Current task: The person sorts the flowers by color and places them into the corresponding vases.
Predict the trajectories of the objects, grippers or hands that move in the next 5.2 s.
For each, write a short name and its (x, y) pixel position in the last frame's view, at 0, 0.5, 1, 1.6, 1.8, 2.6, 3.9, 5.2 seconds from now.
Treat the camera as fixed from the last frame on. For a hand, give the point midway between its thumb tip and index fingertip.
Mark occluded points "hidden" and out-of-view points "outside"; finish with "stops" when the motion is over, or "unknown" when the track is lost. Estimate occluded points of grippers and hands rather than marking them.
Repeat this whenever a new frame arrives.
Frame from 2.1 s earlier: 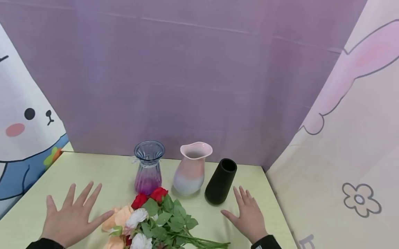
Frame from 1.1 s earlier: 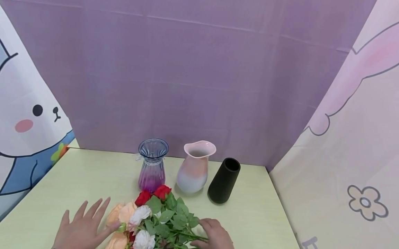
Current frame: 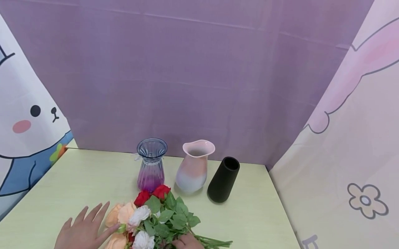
white rose sprig: (143, 235) (145, 236) (150, 232) (157, 228) (159, 225) (180, 192) (223, 139) (258, 94)
left hand: (117, 211) (118, 211) (118, 207) (119, 205) (118, 203) (116, 194) unknown
right hand: (173, 242) (173, 241) (177, 236) (184, 228) (185, 225) (196, 206) (216, 160) (238, 115)

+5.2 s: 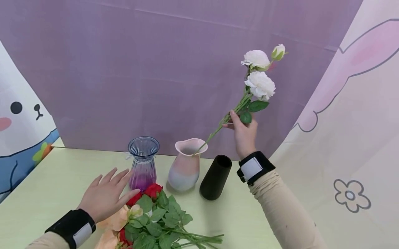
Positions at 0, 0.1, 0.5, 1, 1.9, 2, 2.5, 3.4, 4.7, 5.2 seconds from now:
white rose sprig: (251, 94) (252, 93) (239, 102) (206, 133) stops
right hand: (231, 114) (232, 113) (222, 120) (204, 142) (196, 166) (195, 170) (189, 186) (175, 216) (170, 225) (171, 223)

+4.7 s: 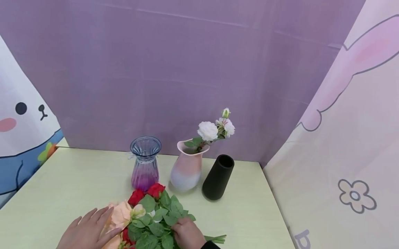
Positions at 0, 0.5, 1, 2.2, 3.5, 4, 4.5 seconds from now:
peach rose with bud: (150, 222) (150, 222) (153, 219) (180, 188) (228, 150) (254, 131) (267, 119)
left hand: (122, 214) (120, 216) (120, 215) (129, 205) (137, 200) (142, 192) (146, 190)
right hand: (172, 225) (173, 224) (176, 220) (192, 199) (221, 172) (238, 153) (248, 141)

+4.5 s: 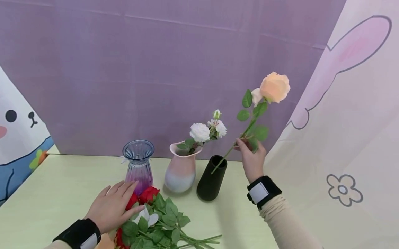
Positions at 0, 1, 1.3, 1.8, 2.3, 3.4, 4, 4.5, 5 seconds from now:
peach rose with bud: (255, 119) (268, 115) (268, 115) (256, 126) (249, 134) (238, 154) stops
left hand: (138, 193) (139, 193) (139, 194) (138, 196) (137, 199) (135, 202) (133, 200) (126, 204) (122, 208)
right hand: (238, 141) (247, 132) (249, 133) (239, 144) (232, 152) (224, 165) (220, 166) (212, 173) (200, 189)

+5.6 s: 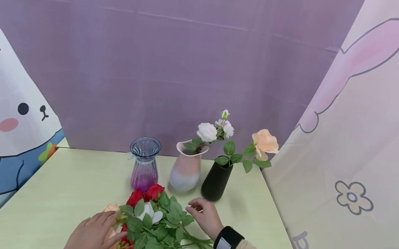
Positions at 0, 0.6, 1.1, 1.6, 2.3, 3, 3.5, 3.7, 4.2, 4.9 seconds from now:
peach rose: (137, 222) (137, 222) (137, 222) (137, 222) (135, 224) (139, 217) (143, 208) (151, 199) (162, 190) (183, 174)
left hand: (128, 219) (125, 227) (123, 232) (122, 233) (122, 235) (124, 231) (125, 224) (126, 222) (128, 218) (131, 211)
right hand: (189, 202) (176, 213) (160, 225) unknown

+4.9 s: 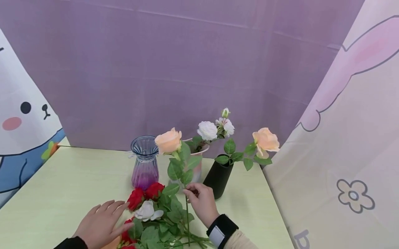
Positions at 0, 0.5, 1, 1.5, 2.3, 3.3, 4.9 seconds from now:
peach rose: (181, 171) (190, 164) (206, 156) (221, 149) (246, 136) (279, 118) hidden
left hand: (131, 208) (137, 208) (137, 204) (140, 205) (141, 198) (147, 195) (150, 210)
right hand: (186, 187) (194, 181) unknown

